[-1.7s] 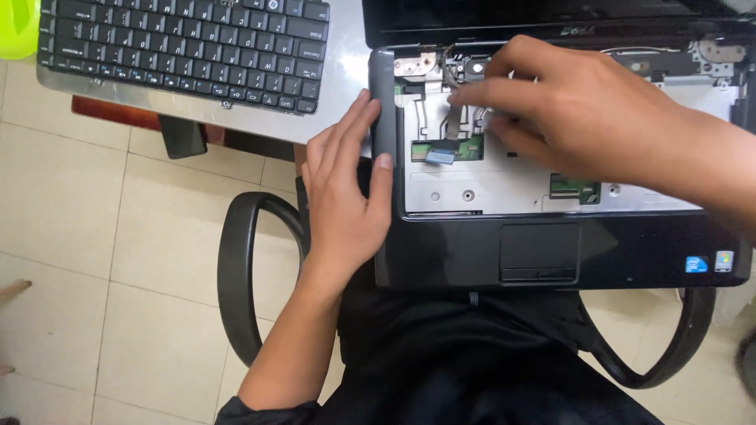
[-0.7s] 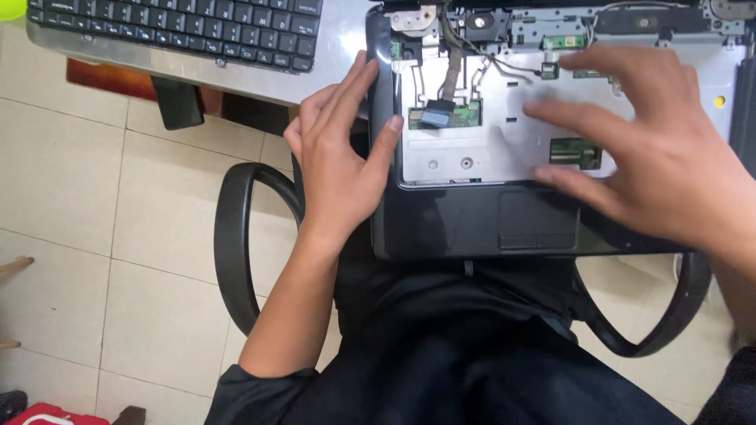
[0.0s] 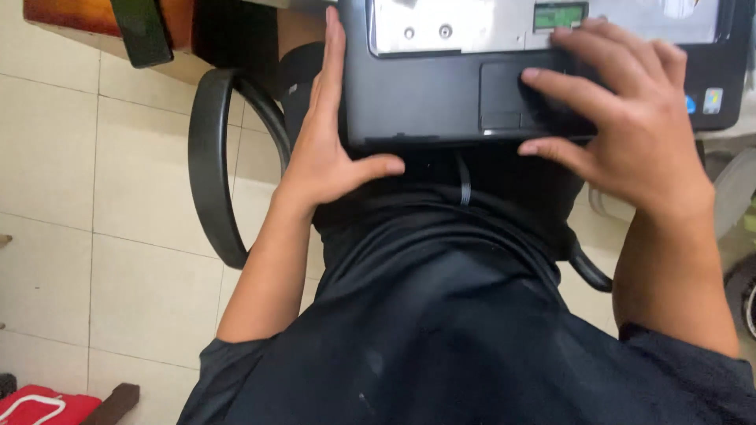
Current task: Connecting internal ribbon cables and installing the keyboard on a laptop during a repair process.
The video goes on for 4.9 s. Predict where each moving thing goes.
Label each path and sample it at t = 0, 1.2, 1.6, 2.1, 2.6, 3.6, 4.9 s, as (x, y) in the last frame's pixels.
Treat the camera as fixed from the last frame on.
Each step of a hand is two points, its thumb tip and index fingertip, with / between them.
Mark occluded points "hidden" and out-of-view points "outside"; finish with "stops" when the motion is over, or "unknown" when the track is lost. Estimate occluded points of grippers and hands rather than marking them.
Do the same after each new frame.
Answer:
black Dell laptop: (537, 47) (525, 13) (476, 44) (464, 25) (445, 11) (441, 24) outside
left hand: (409, 159)/(332, 24) (365, 108)/(328, 33) (341, 86)/(327, 19) (346, 63)/outside (333, 16)/outside (319, 39)/outside (365, 58)/outside
right hand: (516, 147)/(531, 72) (580, 18)/(582, 14) (432, 139)/(457, 65) (431, 139)/(454, 66) (452, 132)/(490, 47) (445, 141)/(475, 72) (529, 48)/(559, 13)

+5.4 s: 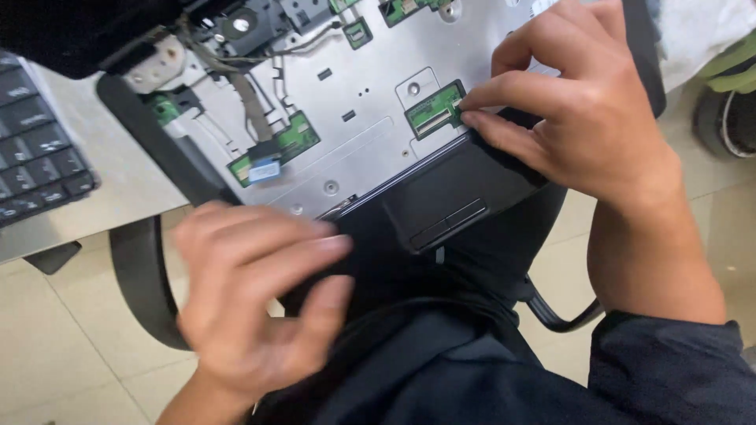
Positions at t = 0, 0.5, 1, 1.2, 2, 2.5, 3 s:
black Dell laptop: (402, 106) (384, 115) (390, 122) (392, 98) (398, 89) (402, 71) (394, 91)
left hand: (341, 275)/(333, 244) (489, 205)/(451, 133) (507, 184)/(456, 120) (509, 189)/(459, 118) (504, 179)/(470, 111) (512, 180)/(480, 125) (501, 159)/(474, 110)
right hand: (458, 101)/(474, 100) (460, 101)/(475, 94) (539, 17)/(532, 18) outside (668, 2)/outside outside outside

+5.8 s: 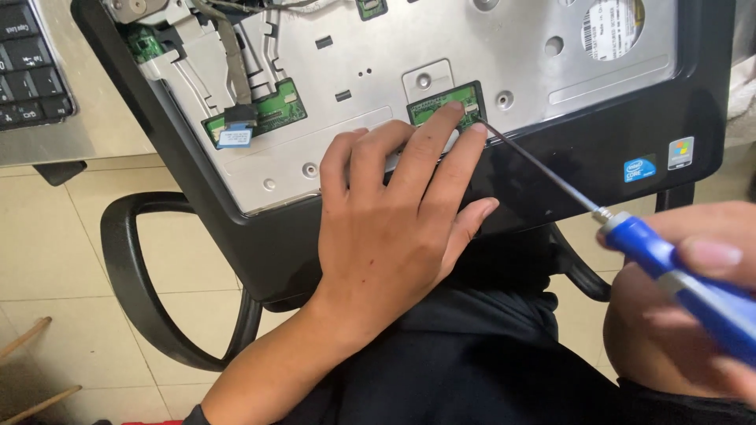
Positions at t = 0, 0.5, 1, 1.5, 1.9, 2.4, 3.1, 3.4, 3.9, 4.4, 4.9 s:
blue-handled screwdriver: (638, 242) (574, 266) (536, 260) (583, 238) (677, 199) (636, 222) (644, 224) (643, 220) (644, 214) stops
right hand: (704, 274)/(635, 226) (599, 386)/(617, 298) (538, 319)/(609, 316) (603, 299)/(633, 298) (718, 277)/(707, 237) (701, 274)/(689, 236) (710, 284)/(700, 242) (722, 269)/(705, 230) (720, 260)/(703, 224) (716, 262)/(704, 220) (723, 261)/(710, 221)

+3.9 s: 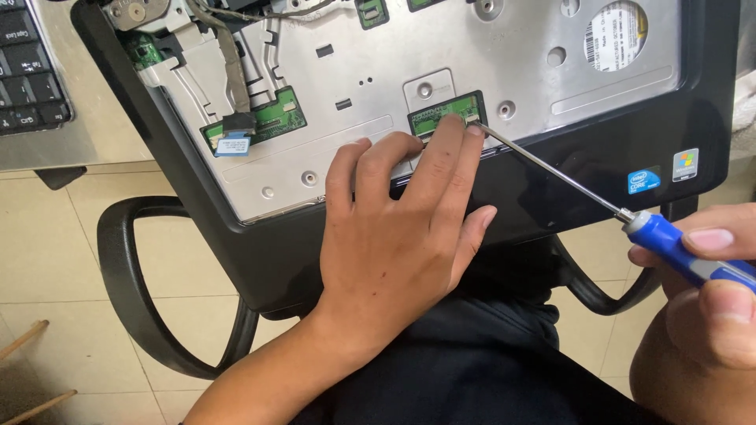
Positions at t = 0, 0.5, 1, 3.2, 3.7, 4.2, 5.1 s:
black Dell laptop: (408, 106) (406, 109) (408, 109) (441, 106) (441, 78) (386, 107) (383, 93)
blue-handled screwdriver: (644, 227) (646, 223) (649, 224) outside hidden hidden hidden
thin grey wire: (301, 13) (301, 13) (301, 13) (301, 13) (301, 13) (301, 13) (280, 23)
left hand: (487, 201)/(470, 130) (489, 201)/(472, 134) (487, 201)/(471, 135) (190, 235)/(156, 161) (142, 180)/(96, 86) (119, 167)/(90, 90) (345, 192)/(276, 107)
right hand: (721, 275)/(703, 238) (717, 277)/(704, 233) (724, 276)/(711, 235) outside outside (605, 5)/outside (323, 21)/(317, 3)

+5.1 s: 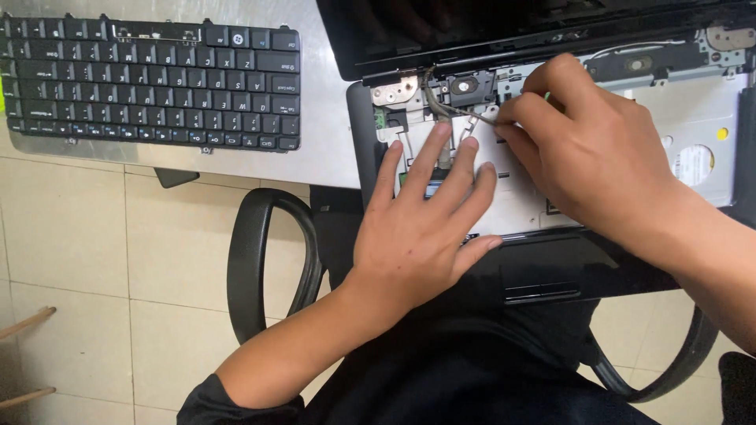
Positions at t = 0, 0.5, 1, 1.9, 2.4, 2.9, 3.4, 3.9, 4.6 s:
grey ribbon cable with blue tab: (442, 168) (442, 168) (430, 174) (445, 146) (450, 143) (436, 147) (431, 150) (436, 144) (449, 143)
thin grey wire: (487, 119) (472, 117) (461, 116) (479, 125) stops
left hand: (498, 236)/(485, 173) (487, 230)/(479, 166) (448, 195)/(438, 148) (425, 164)/(439, 153) (444, 159)/(446, 157) (421, 155)/(430, 169) (405, 152)/(414, 175) (412, 155)/(423, 179) (434, 155)/(429, 169)
right hand: (510, 121)/(514, 112) (500, 115)/(479, 112) (481, 134)/(465, 110) (484, 127)/(451, 112) (474, 131)/(459, 121) (494, 126)/(446, 128) (498, 129)/(445, 136) (504, 142)/(453, 147) (460, 163)/(454, 144)

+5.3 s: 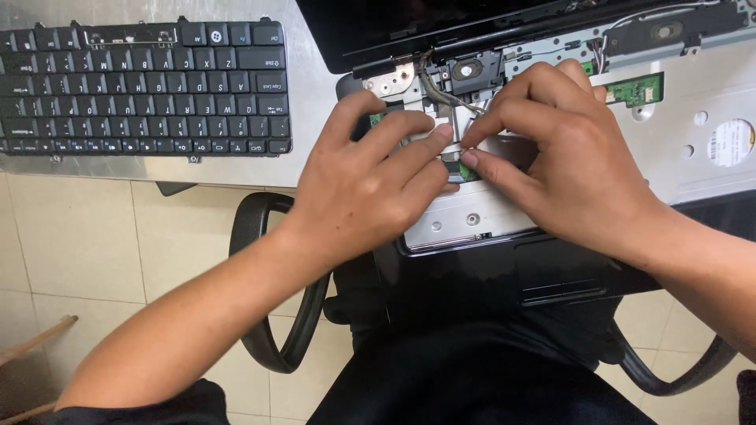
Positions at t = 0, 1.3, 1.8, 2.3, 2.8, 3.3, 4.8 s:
grey ribbon cable with blue tab: (451, 163) (443, 168) (441, 175) (447, 169) (448, 180) stops
thin grey wire: (477, 111) (477, 111) (477, 111) (477, 111) (486, 99) (473, 115) (465, 142)
left hand: (470, 168)/(423, 170) (425, 173)/(436, 138) (434, 179)/(473, 180) (426, 205)/(454, 182) (455, 163)/(458, 110) (455, 162)/(459, 108) (452, 151)/(460, 123)
right hand: (464, 154)/(464, 142) (458, 166)/(463, 157) (456, 184)/(488, 183) (484, 195)/(472, 175) (510, 119)/(506, 113) (493, 124)/(499, 134) (470, 161)/(485, 159)

